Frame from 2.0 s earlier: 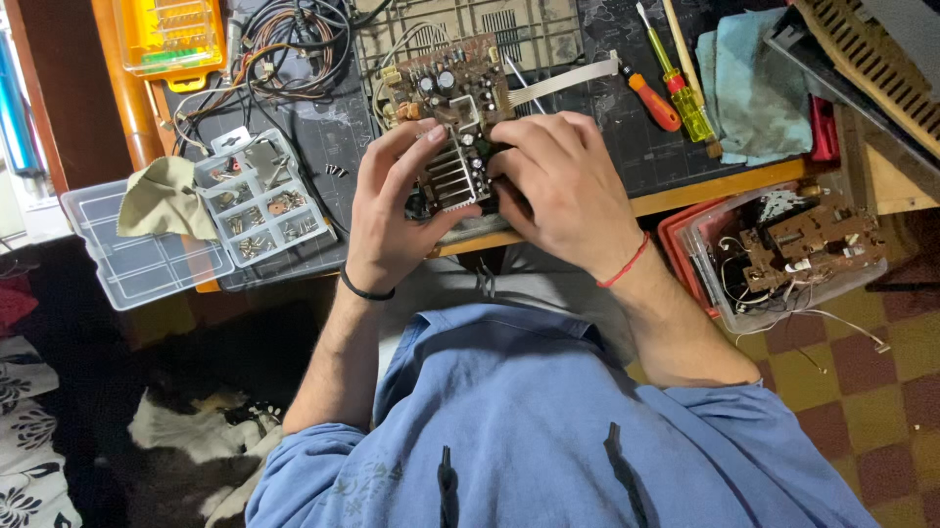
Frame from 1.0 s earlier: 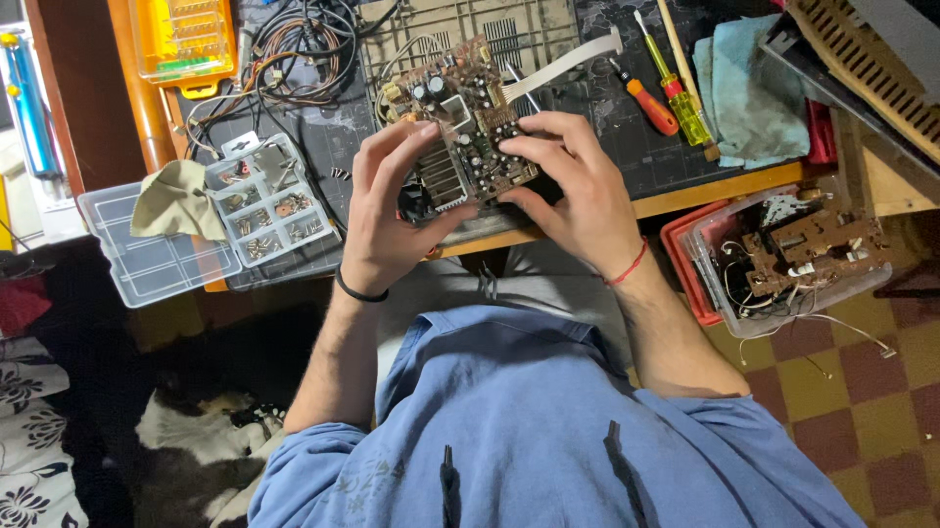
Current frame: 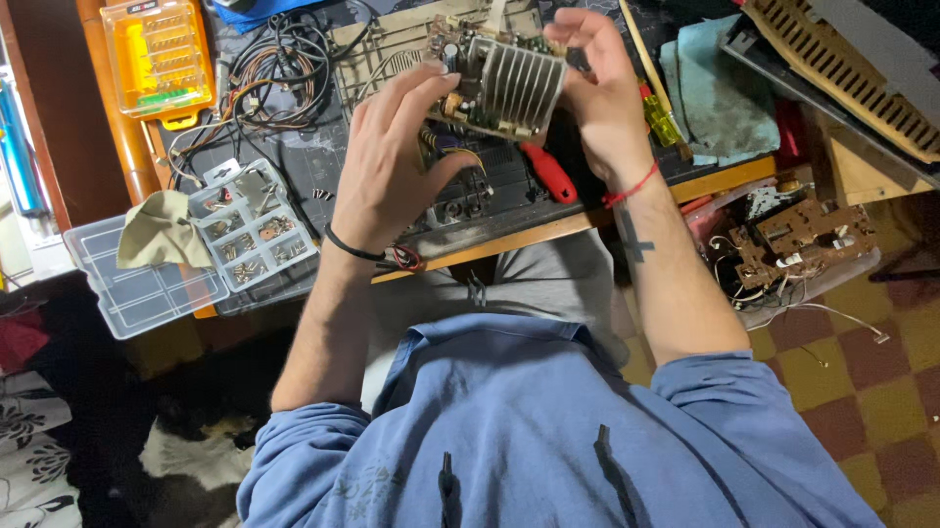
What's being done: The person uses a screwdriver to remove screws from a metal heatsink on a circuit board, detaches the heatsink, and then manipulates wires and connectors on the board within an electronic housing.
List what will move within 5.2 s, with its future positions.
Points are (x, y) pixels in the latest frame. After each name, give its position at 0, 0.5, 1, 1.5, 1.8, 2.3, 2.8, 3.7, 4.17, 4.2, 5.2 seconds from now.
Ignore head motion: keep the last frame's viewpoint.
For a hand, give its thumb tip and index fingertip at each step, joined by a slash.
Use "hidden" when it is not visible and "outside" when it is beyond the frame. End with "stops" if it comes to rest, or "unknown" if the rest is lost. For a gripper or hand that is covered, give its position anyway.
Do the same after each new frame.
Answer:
circuit board with finned metal heatsink: (489, 79) (496, 78) (500, 84) (506, 71) (509, 70) (506, 76) (496, 78) (499, 79) (499, 78) (498, 80) (487, 67)
red-handled screwdriver: (542, 166) (542, 166) (542, 166) (543, 157) (543, 155) (618, 162) (545, 175) (523, 158) (521, 154) (520, 155) (523, 141)
left hand: (477, 157)/(453, 82) (490, 127)/(477, 92) (474, 129)/(483, 91) (489, 102)/(488, 91) (493, 119)/(494, 94) (493, 124)/(489, 85) (490, 123)/(484, 74) (492, 132)/(484, 87) (490, 128)/(484, 89) (489, 127)/(484, 89) (481, 120)/(485, 97)
right hand: (543, 74)/(557, 23) (551, 58)/(566, 28) (554, 68)/(547, 55) (538, 194)/(572, 166) (561, 184)/(572, 163) (646, 212)/(681, 174) (542, 223)/(563, 213) (514, 208)/(516, 211) (498, 198)/(509, 202) (493, 198)/(508, 200) (518, 181)/(521, 167)

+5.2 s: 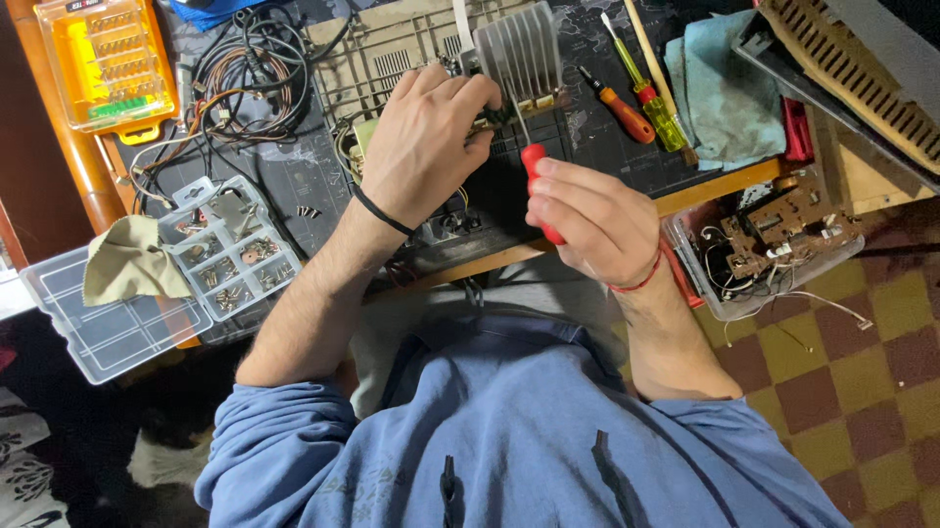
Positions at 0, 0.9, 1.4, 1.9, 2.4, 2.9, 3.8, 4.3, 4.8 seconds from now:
left hand: (482, 133)/(487, 109) (476, 133)/(490, 111) (476, 134)/(504, 42) (480, 137)/(504, 52) stops
right hand: (531, 210)/(537, 199) (528, 231)/(511, 220) (511, 232)/(515, 228) (511, 226)/(517, 221) (522, 229)/(514, 231) (507, 219)/(516, 226) (531, 233)/(531, 234) (530, 235)/(527, 220) (518, 226)/(513, 228)

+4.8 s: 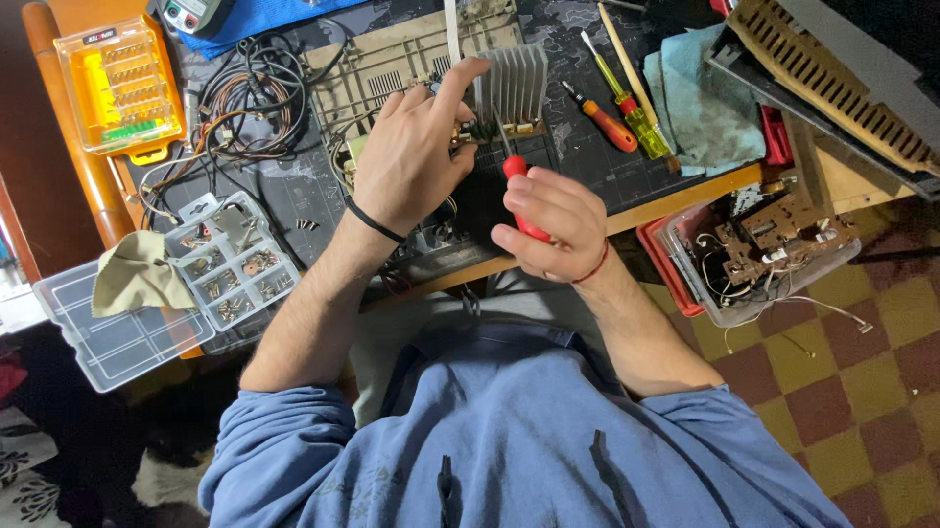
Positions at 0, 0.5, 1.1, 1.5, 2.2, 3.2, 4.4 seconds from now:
right hand: (502, 229)/(496, 230) (508, 248)/(497, 226) (501, 207)/(508, 221) (496, 215)/(504, 235) (516, 256)/(506, 237) (513, 246)/(500, 230) (500, 218)/(493, 234)

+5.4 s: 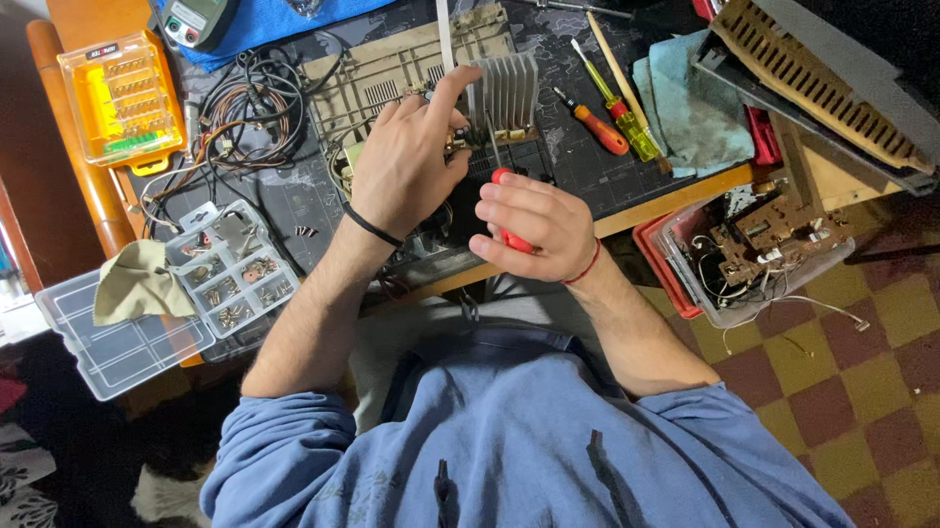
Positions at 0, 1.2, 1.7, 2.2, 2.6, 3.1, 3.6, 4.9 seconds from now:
right hand: (487, 225)/(472, 242) (481, 222)/(483, 246) (485, 222)/(486, 238) (483, 240)/(488, 231) (475, 239)/(494, 211) (496, 231)/(496, 230) (500, 233)/(487, 226) (503, 225)/(509, 230)

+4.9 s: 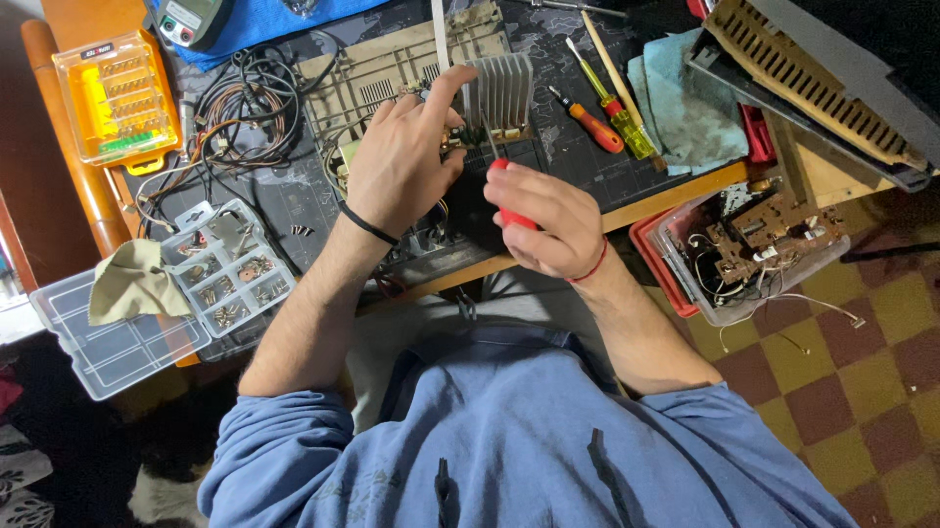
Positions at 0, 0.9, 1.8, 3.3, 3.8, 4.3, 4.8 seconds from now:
right hand: (499, 223)/(504, 228) (492, 234)/(493, 229) (500, 222)/(493, 220) (487, 213)/(489, 223) (488, 209)/(491, 229) (492, 243)/(490, 243) (500, 247)/(494, 233)

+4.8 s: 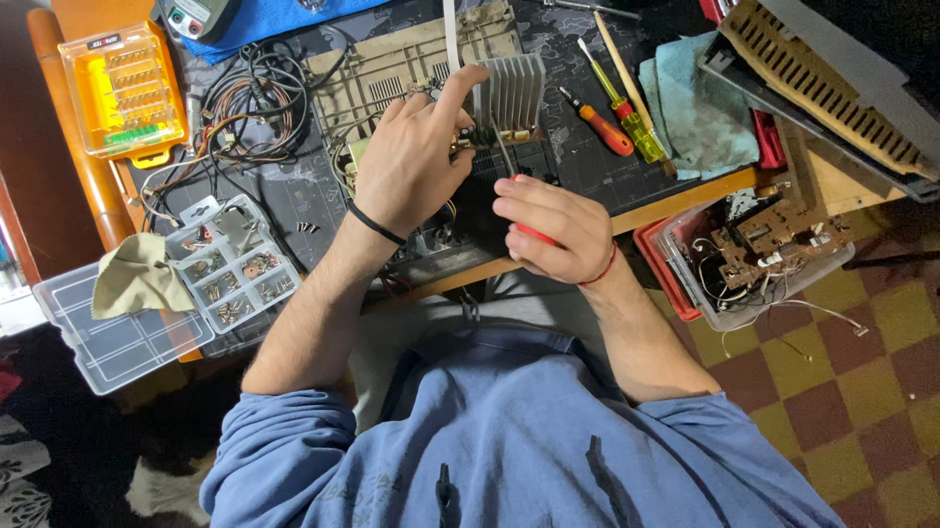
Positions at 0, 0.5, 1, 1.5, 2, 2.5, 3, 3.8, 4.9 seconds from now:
right hand: (511, 250)/(505, 236) (504, 232)/(502, 227) (497, 235)/(496, 241) (501, 227)/(501, 232) (516, 255)/(490, 235) (492, 237)/(478, 243) (506, 241)/(505, 245) (511, 239)/(507, 237) (490, 234)/(490, 254)

